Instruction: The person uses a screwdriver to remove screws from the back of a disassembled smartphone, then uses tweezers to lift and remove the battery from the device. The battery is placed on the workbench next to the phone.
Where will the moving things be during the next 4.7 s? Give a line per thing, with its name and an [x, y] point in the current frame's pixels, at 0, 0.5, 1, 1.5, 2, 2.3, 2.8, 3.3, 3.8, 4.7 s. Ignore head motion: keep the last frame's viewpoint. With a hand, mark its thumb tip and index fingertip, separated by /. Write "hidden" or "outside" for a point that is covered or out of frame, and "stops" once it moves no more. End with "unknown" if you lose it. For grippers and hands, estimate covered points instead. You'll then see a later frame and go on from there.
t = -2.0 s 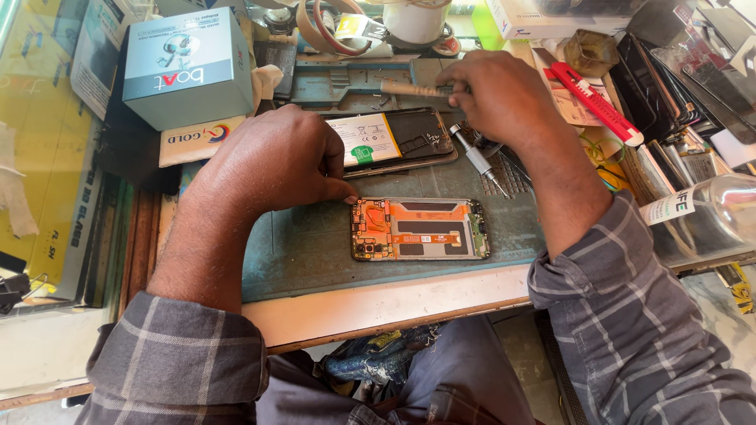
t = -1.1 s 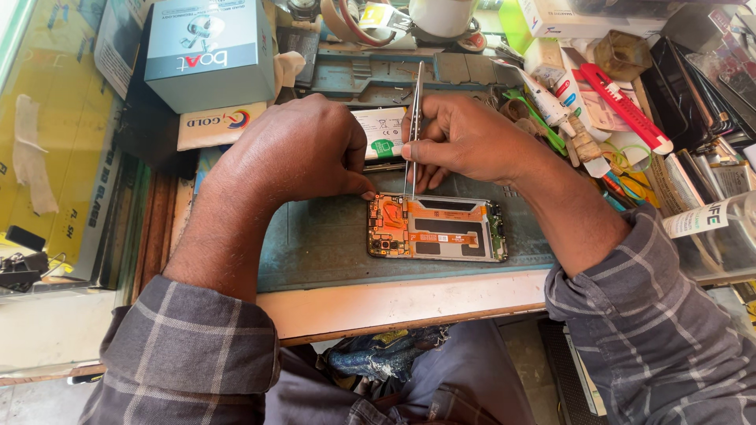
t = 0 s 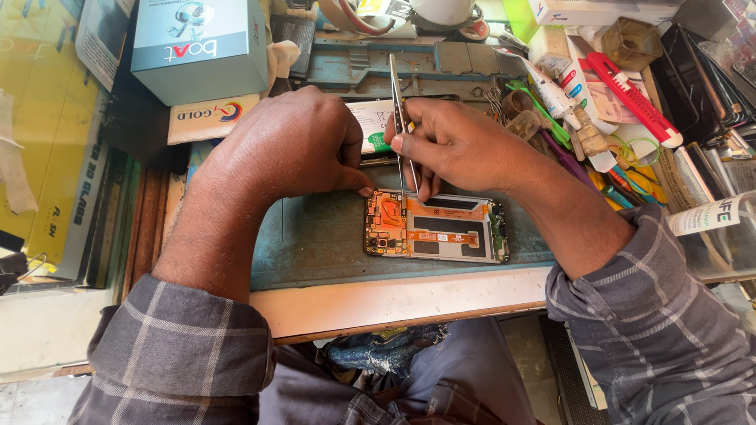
metal tweezers: [400, 125] [385, 125] [390, 125] [393, 126] [389, 120] [389, 123] [388, 122] [385, 125] [391, 120] [420, 134]
left hand: [357, 188]/[340, 169] [359, 189]/[340, 169] [357, 188]/[340, 169] [358, 187]/[341, 167] [356, 187]/[341, 169] [357, 188]/[342, 169] [356, 188]/[342, 171] [370, 205]/[351, 184] stops
right hand: [394, 140]/[393, 144] [382, 153]/[382, 136] [386, 142]/[390, 143] [386, 140]/[395, 150] [385, 142]/[388, 139] [382, 143]/[391, 145] [382, 144]/[388, 141] [383, 145]/[383, 146] [394, 149]/[386, 104] [410, 160]/[409, 148]

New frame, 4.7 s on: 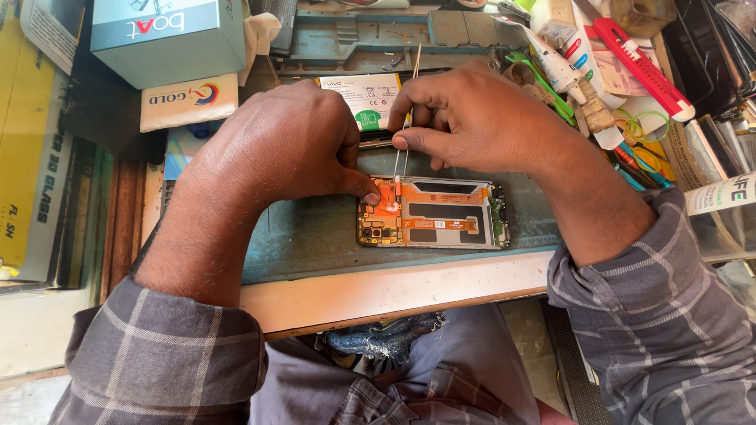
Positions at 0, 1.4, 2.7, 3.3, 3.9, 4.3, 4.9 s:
metal tweezers: [409, 112] [439, 52] [401, 103] [402, 105] [401, 103] [403, 104] [410, 118]
left hand: [362, 194]/[338, 170] [386, 116]/[385, 107] [354, 197]/[341, 173] stops
right hand: [399, 141]/[398, 128] [431, 54]/[437, 49] [394, 135]/[389, 38] [392, 135]/[392, 16] [392, 134]/[392, 17] [401, 128]/[394, 23] [407, 111]/[418, 48]

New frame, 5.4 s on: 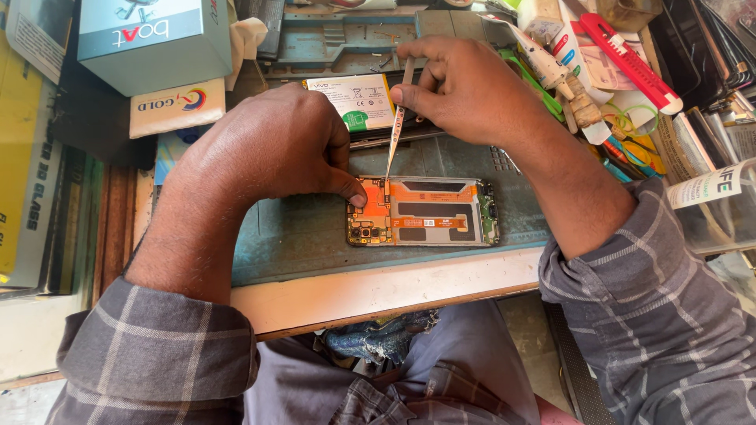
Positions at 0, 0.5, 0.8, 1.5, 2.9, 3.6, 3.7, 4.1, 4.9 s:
metal tweezers: [399, 116] [403, 117] [400, 118] [399, 117] [386, 135] [389, 138] [392, 141] [398, 130] [394, 139]
left hand: [350, 196]/[334, 173] [352, 198]/[332, 170] [352, 198]/[332, 168] [356, 201]/[351, 179] [350, 204]/[336, 184] stops
right hand: [395, 96]/[401, 51] [402, 98]/[403, 59] [401, 97]/[396, 55] [398, 92]/[390, 49] [377, 117]/[369, 69] [382, 120]/[379, 83] [387, 126]/[381, 94] [398, 106]/[386, 67] [392, 121]/[376, 87]

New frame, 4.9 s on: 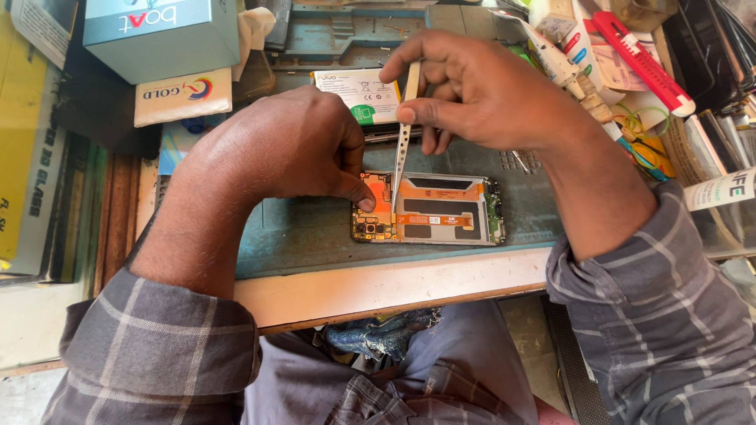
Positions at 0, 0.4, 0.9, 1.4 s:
right hand: [404, 116]/[387, 81] [410, 134]/[389, 115] [418, 133]/[415, 123] [415, 129]/[410, 127]

